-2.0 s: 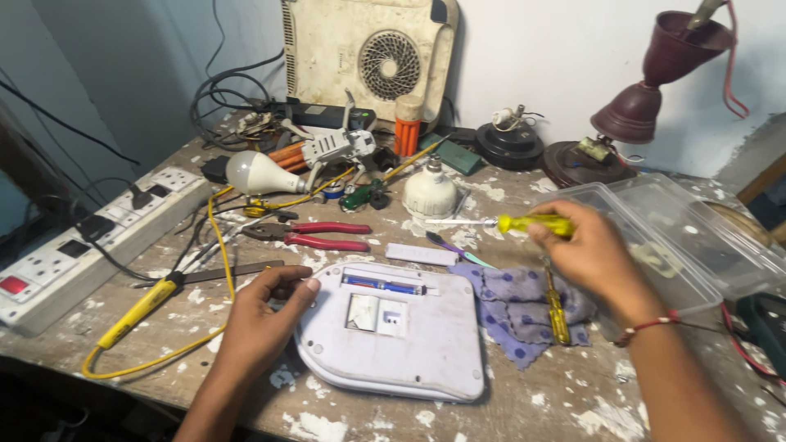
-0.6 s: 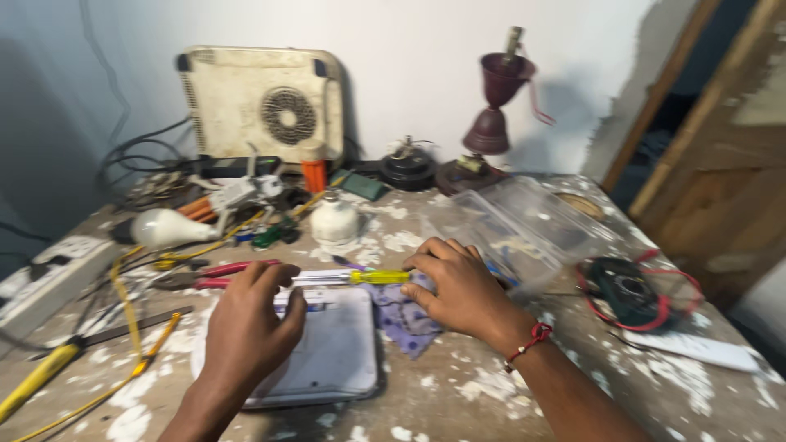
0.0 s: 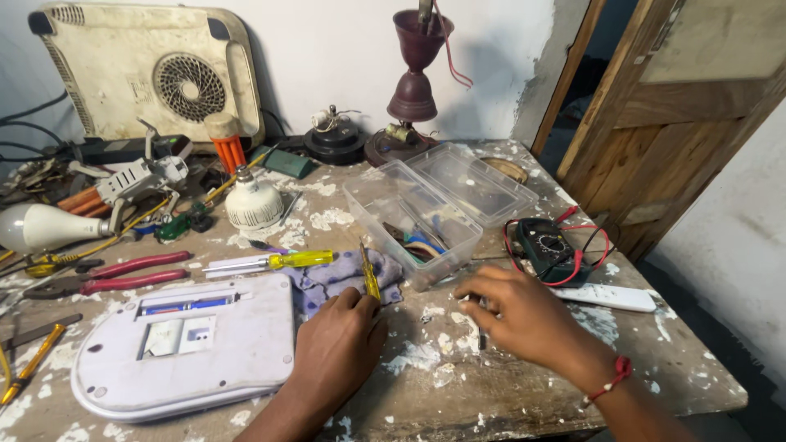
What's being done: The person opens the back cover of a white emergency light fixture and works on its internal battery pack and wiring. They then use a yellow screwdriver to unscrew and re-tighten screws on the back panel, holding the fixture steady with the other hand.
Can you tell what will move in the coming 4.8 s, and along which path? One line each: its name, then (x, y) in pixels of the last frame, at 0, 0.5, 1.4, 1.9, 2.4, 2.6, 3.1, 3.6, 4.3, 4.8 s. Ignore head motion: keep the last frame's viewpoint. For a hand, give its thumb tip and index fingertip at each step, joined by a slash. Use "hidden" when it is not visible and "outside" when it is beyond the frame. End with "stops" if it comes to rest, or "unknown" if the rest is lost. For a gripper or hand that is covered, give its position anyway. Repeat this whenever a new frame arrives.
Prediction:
large yellow-handled screwdriver: (276, 262) (276, 262) (276, 262) (276, 262) (276, 262) (276, 262) (276, 262) (276, 262) (303, 282) (295, 203)
tiny metal screw: hidden (420, 325) (396, 318) (380, 313) (269, 309) (244, 294) (253, 305) (261, 314) (250, 303) (250, 303)
left hand: (384, 324)/(375, 307) (375, 334)/(365, 321) (371, 343)/(362, 327) (379, 330)/(367, 312) (267, 322)/(253, 314) (240, 306)/(231, 296) (233, 307)/(227, 290) (234, 336)/(237, 323) (232, 330)/(240, 312) (230, 329)/(237, 309)
right hand: (462, 310)/(457, 293) (432, 327)/(428, 317) (417, 330)/(422, 320) (389, 311)/(388, 321) (293, 308)/(295, 315) (279, 290)/(279, 298) (292, 293)/(295, 298) (285, 323)/(292, 321) (338, 299)/(338, 275) (340, 215)/(333, 191)

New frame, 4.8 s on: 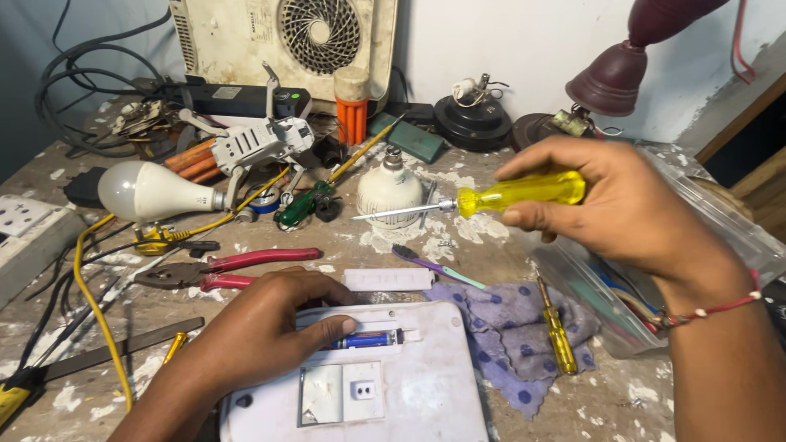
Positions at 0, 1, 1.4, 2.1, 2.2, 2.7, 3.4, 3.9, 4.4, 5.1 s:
large yellow-handled screwdriver: (473, 201) (464, 247) (448, 241) (442, 244) (442, 244) (444, 249) (433, 252) (422, 251) stops
right hand: (510, 220)/(500, 186) (468, 243)/(476, 200) (444, 229)/(448, 170) (420, 235)/(410, 153) (434, 233)/(418, 151) (439, 230)/(418, 156) (444, 220)/(424, 160) (443, 225)/(455, 167) (436, 227)/(442, 163) (431, 231)/(429, 162)

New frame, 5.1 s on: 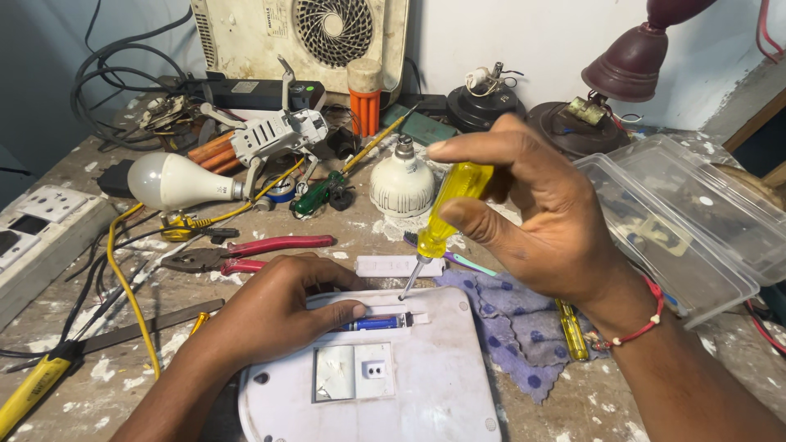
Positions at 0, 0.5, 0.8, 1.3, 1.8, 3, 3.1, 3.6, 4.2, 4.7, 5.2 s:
right hand: (444, 217)/(441, 149) (437, 223)/(439, 162) (453, 225)/(432, 158) (454, 217)/(436, 147) (456, 220)/(435, 138) (434, 218)/(427, 138) (431, 223)/(426, 141) (438, 219)/(435, 139) (444, 217)/(435, 148) (460, 229)/(440, 139) (444, 223)/(433, 133)

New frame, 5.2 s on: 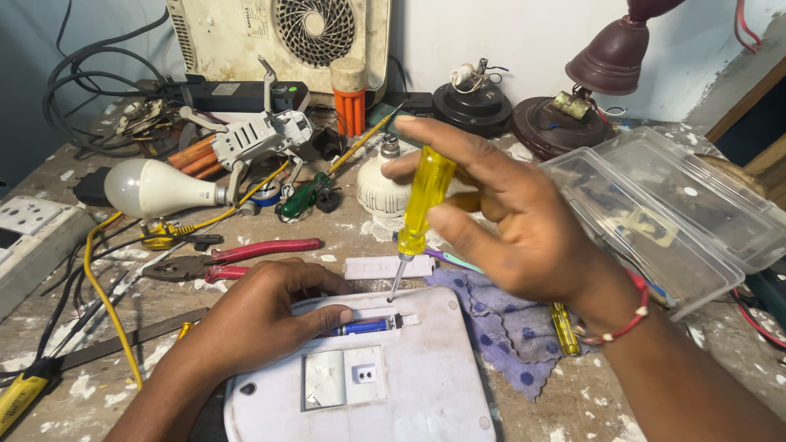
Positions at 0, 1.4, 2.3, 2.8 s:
large yellow-handled screwdriver: (414, 232) (413, 238) (485, 176) (496, 232)
tiny metal screw: (389, 300) (389, 305) (397, 284) (397, 284)
left hand: (352, 318)/(347, 291) (346, 322)/(348, 299) (364, 302)/(359, 288) (356, 286)/(353, 275)
right hand: (429, 223)/(415, 131) (396, 222)/(410, 161) (526, 144)/(521, 90) (523, 285)/(496, 269)

